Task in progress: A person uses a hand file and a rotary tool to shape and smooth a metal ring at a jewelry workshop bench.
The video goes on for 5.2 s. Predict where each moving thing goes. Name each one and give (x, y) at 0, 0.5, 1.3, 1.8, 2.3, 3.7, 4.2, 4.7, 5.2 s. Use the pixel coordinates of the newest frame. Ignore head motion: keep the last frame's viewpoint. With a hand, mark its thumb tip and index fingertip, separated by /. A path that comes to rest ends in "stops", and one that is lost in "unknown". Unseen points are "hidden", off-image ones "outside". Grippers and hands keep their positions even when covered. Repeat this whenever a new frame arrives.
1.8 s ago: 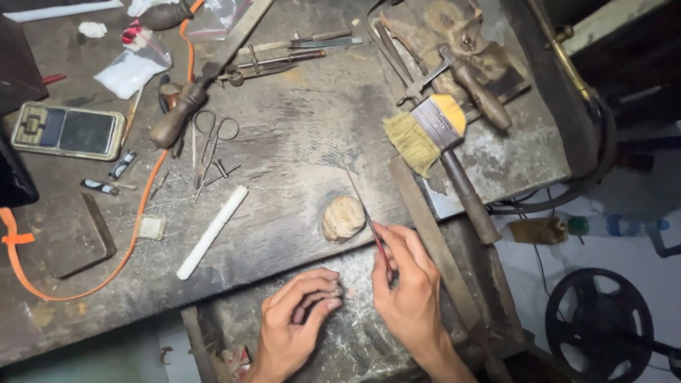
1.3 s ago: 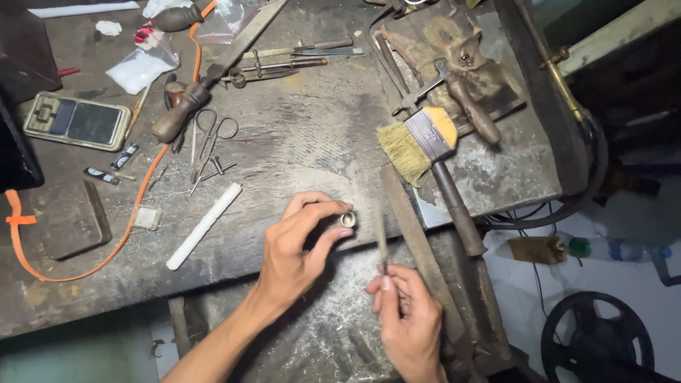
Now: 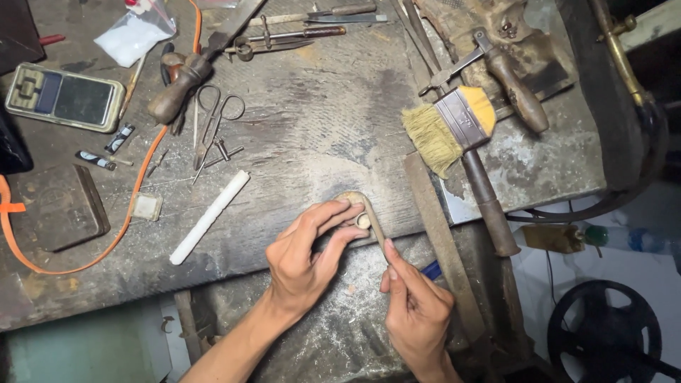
slim hand file with red handle: (381, 238) (374, 236) (376, 246) (377, 249) (376, 246) (374, 237) (374, 232) (371, 223) (364, 213)
left hand: (363, 230)/(343, 205) (358, 222)/(343, 211) (360, 222)/(348, 216) (359, 224)/(349, 216) (355, 223)/(346, 215) stops
right hand: (391, 270)/(390, 245) (382, 267)/(382, 246) (384, 275)/(384, 252) (384, 281)/(384, 258) (385, 276)/(383, 253) (381, 267)/(380, 244) (382, 263)/(382, 239) (381, 258)/(378, 235) (382, 246)/(375, 223)

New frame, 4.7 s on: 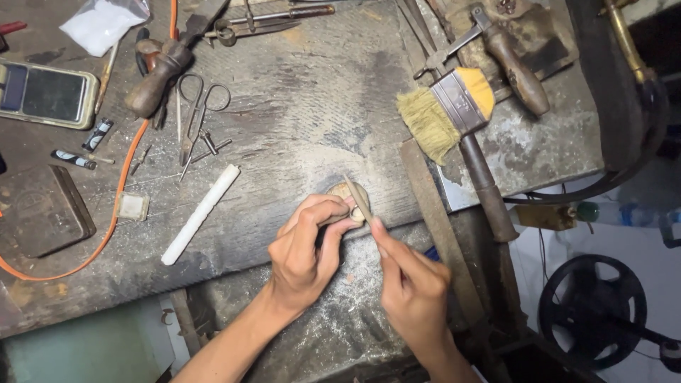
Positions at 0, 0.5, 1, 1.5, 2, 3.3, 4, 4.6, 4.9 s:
slim hand file with red handle: (367, 214) (360, 204) (360, 206) (361, 213) (368, 228) (364, 211) (364, 211) (363, 209) (360, 204)
right hand: (378, 248)/(375, 227) (379, 237)/(371, 214) (377, 239)/(371, 215) (376, 242)/(370, 221) (372, 259)/(373, 236) (378, 244)/(372, 221) (374, 243)/(371, 219) (376, 245)/(373, 224) (378, 235)/(371, 213)

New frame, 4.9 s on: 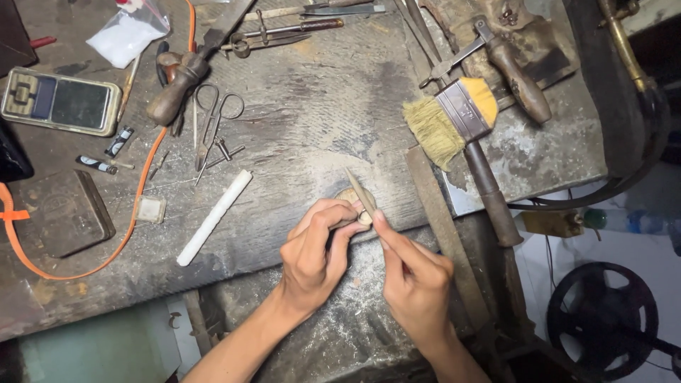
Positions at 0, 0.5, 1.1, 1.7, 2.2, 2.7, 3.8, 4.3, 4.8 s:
slim hand file with red handle: (368, 207) (368, 209) (375, 225) (380, 237) (377, 224) (367, 207) (381, 237) (382, 239) (375, 224)
right hand: (385, 238)/(378, 217) (387, 241)/(379, 218) (385, 258)/(384, 235) (391, 268)/(390, 246) (386, 256)/(385, 233) (382, 237)/(378, 213) (391, 266)/(389, 246) (396, 265)/(390, 245) (386, 254)/(384, 233)

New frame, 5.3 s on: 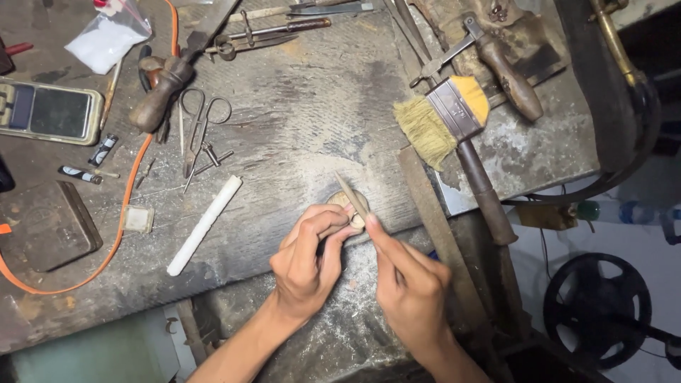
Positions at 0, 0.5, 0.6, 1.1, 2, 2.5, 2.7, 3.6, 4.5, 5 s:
slim hand file with red handle: (361, 211) (362, 204) (379, 219) (381, 237) (375, 224) (374, 228) (368, 213) (363, 207) (368, 213) (372, 228)
left hand: (348, 221)/(340, 216) (349, 220)/(341, 216) (352, 220)/(342, 216) (370, 234)/(343, 211) (360, 222)/(344, 217) (353, 219)/(343, 216) stops
right hand: (376, 241)/(373, 219) (381, 239)/(375, 217) (389, 252)/(388, 229) (393, 262)/(390, 243) (388, 251)/(384, 230) (385, 260)/(382, 238) (382, 245)/(378, 223) (378, 239)/(373, 216) (381, 245)/(376, 224) (380, 260)/(378, 239)

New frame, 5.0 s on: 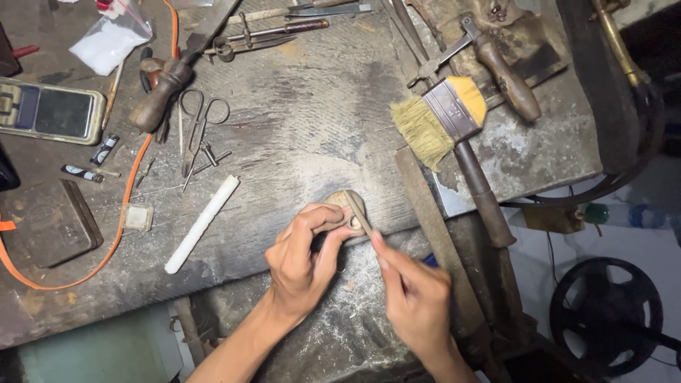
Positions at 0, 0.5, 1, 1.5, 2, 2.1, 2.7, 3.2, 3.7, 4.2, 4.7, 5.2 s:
slim hand file with red handle: (368, 229) (375, 240) (372, 240) (395, 215) (383, 230) (378, 227) (369, 210) (373, 215) (383, 232) (381, 228) (373, 217) (363, 204)
left hand: (349, 221)/(335, 215) (349, 221)/(335, 215) (346, 221)/(334, 216) (344, 222)/(340, 199) (348, 211)/(361, 184) (349, 213)/(365, 185) (355, 214)/(367, 204) (353, 216)/(366, 207) (355, 214)/(369, 203) stops
right hand: (377, 261)/(375, 240) (382, 272)/(381, 249) (383, 272)/(378, 250) (399, 245)/(408, 213) (398, 260)/(395, 237) (397, 257)/(390, 234) (390, 242)/(379, 219) (391, 250)/(384, 229) (401, 263)/(391, 241) (397, 261)/(390, 241) (394, 247)/(384, 227) (387, 237)/(375, 216)

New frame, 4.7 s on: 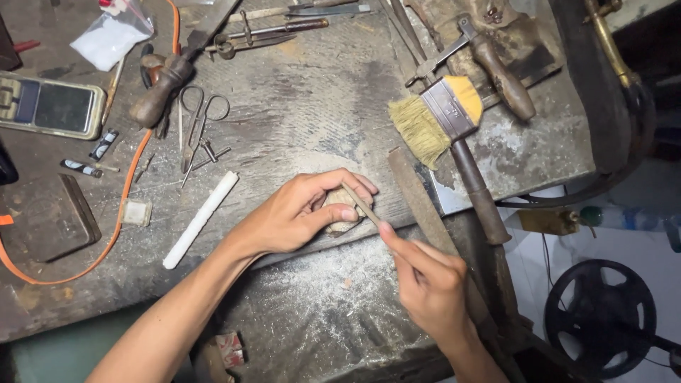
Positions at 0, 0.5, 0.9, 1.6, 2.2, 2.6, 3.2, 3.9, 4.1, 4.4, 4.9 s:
slim hand file with red handle: (371, 215) (362, 203) (371, 221) (382, 234) (371, 211) (380, 223) (361, 200) (388, 239) (363, 200) (390, 239) (409, 244)
left hand: (357, 212)/(367, 201) (355, 212)/(369, 199) (353, 213)/(366, 203) (354, 212)/(367, 203) (356, 214)/(367, 204) (355, 215)/(369, 201) (355, 216)/(372, 201) (354, 215)/(366, 202) (356, 215)/(371, 203) (355, 216)/(367, 202) (364, 229)/(372, 208)
right hand: (392, 245)/(382, 225) (385, 236)/(374, 214) (389, 252)/(381, 229) (394, 265)/(390, 244) (390, 242)/(381, 220) (394, 257)/(388, 235) (380, 233)/(370, 207) (400, 273)/(397, 249) (380, 233)/(371, 212) (407, 273)/(403, 251) (418, 275)/(425, 245)

